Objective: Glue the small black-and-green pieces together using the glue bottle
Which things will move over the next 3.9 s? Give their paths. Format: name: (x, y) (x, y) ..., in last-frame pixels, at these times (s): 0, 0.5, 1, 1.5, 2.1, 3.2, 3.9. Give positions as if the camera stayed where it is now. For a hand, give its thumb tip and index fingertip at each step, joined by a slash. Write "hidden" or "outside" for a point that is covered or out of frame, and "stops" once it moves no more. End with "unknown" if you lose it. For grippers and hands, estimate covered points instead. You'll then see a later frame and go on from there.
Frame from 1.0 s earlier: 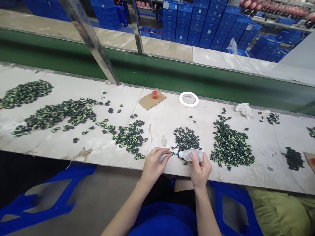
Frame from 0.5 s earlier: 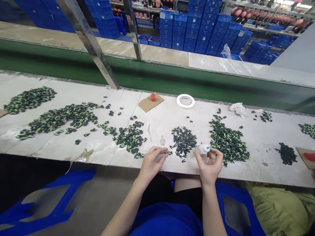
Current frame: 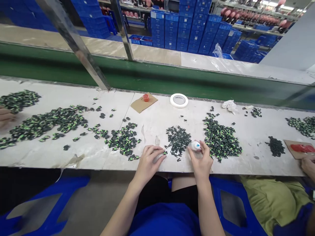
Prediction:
small black-and-green piece: (165, 153) (166, 153) (166, 155) (167, 155) (170, 159) (171, 171) (170, 171)
small black insert: hidden (179, 160) (178, 160) (177, 157) (172, 157) (173, 171) (172, 171)
left hand: (165, 155)/(167, 151) (164, 154)/(166, 154) (164, 154)/(166, 155) (162, 155)/(167, 153) (165, 158)/(171, 158) (171, 173)/(175, 172) (169, 174)/(174, 173)
right hand: (189, 146)/(198, 141) (190, 151)/(206, 145) (181, 161)/(176, 161) (180, 159)/(176, 158) (173, 160)/(171, 156) (176, 174)/(178, 157) (173, 173)/(174, 161)

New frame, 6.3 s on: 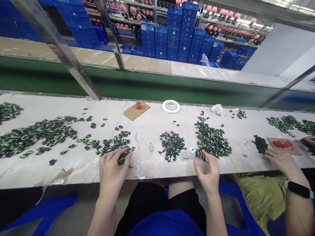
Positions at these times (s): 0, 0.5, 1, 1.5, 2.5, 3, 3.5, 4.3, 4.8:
clear glue bottle with blue tip: (190, 153) (193, 153) (203, 154) (201, 156) (178, 159) (183, 157) (176, 160) stops
left hand: (130, 154)/(130, 151) (131, 154)/(133, 152) (128, 132)/(132, 131) (132, 135)/(138, 133) (154, 159)/(157, 153) (153, 161)/(162, 157) (156, 161)/(160, 157) stops
right hand: (196, 161)/(200, 152) (187, 154)/(192, 150) (204, 158)/(203, 154) (211, 153)/(201, 151) (177, 156)/(179, 159) (185, 154)/(183, 156) (177, 157)/(178, 160) (175, 156)/(177, 164) (176, 156)/(179, 165)

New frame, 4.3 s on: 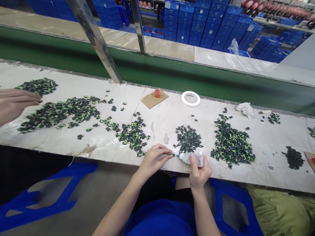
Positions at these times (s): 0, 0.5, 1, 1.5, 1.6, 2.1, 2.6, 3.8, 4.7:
clear glue bottle with blue tip: (192, 159) (193, 159) (209, 155) (206, 154) stops
small black-and-green piece: (173, 154) (173, 154) (172, 155) (176, 155) (178, 155) (175, 156) (178, 158) (184, 167) hidden
small black insert: hidden hidden hidden hidden (181, 155) (177, 157) (180, 158) (185, 168) hidden
left hand: (172, 155)/(173, 153) (172, 155)/(174, 153) (172, 145)/(175, 145) (176, 150)/(177, 153) (176, 153)/(178, 155) (171, 155)/(174, 156) (175, 160)/(177, 156) (179, 166)/(187, 170) (148, 138)/(149, 140)
right hand: (192, 155)/(192, 163) (193, 155)/(194, 165) (202, 154)/(216, 155) (182, 160)/(183, 158) (182, 158)/(179, 158) (180, 156)/(177, 158) (182, 160)/(181, 157) (185, 171)/(189, 159) (205, 157)/(219, 144)

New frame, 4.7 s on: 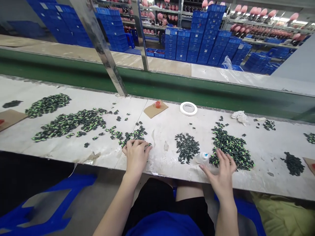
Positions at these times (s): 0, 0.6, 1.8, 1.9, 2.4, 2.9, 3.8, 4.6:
clear glue bottle with blue tip: (203, 158) (200, 164) (189, 163) (189, 163) (189, 164) (209, 160) (203, 157) (203, 157)
small black-and-green piece: (150, 145) (171, 159) (172, 159) (172, 158) (172, 158) (172, 160) hidden (174, 160)
left hand: (148, 145)/(149, 147) (170, 159)/(172, 160) (170, 158)/(170, 158) (170, 158)/(170, 158) (170, 158)/(170, 158) (170, 159)/(171, 157) (176, 151)/(179, 151) (170, 160)/(173, 160)
right hand: (202, 163)/(215, 149) (194, 166)/(198, 164) (187, 161)/(187, 167) (187, 161)/(188, 167) (188, 161)/(189, 170) (203, 163)/(210, 160) (192, 166)/(198, 166) (181, 162)/(176, 157)

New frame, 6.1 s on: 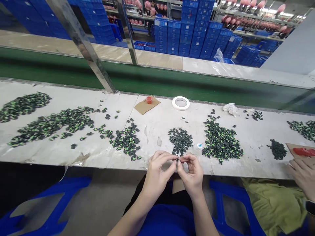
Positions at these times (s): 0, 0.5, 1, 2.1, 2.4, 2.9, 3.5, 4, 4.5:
clear glue bottle with blue tip: (197, 149) (197, 149) (197, 147) (186, 159) (184, 159) (184, 159) (204, 154) (203, 149) (201, 149)
left hand: (175, 160)/(180, 159) (145, 141)/(145, 137) (135, 129)/(144, 130) (166, 155)/(166, 150) (166, 155)/(166, 150) (166, 154)/(167, 151) (166, 152)/(167, 147) (168, 140)/(172, 141) (169, 142)/(173, 143)
right hand: (178, 162)/(181, 158) (220, 150)/(228, 144) (190, 149)/(198, 140) (184, 157)/(186, 160) (183, 156)/(185, 162) (183, 156)/(185, 164) (200, 155)/(206, 155) (197, 151)/(216, 151) (184, 156)/(186, 153)

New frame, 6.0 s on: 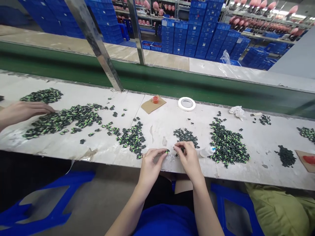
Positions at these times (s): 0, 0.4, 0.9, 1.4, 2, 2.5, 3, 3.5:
small black-and-green piece: (167, 151) (174, 151) (179, 152) (183, 159) (184, 160) (184, 164) hidden hidden
small black insert: (175, 146) (176, 151) (181, 152) (184, 159) (185, 160) hidden hidden hidden
left hand: (165, 153)/(167, 151) (172, 154)/(174, 151) (177, 155)/(180, 152) (181, 161)/(185, 159) (180, 159)/(185, 158) (176, 161)/(186, 164) (151, 157)/(154, 154) (153, 154)/(161, 154)
right hand: (174, 146)/(171, 146) (178, 150)/(175, 149) (181, 155)/(178, 155) (184, 162)/(185, 152) (186, 162)/(188, 152) (183, 165)/(185, 155) (226, 159)/(230, 159) (202, 153)/(208, 151)

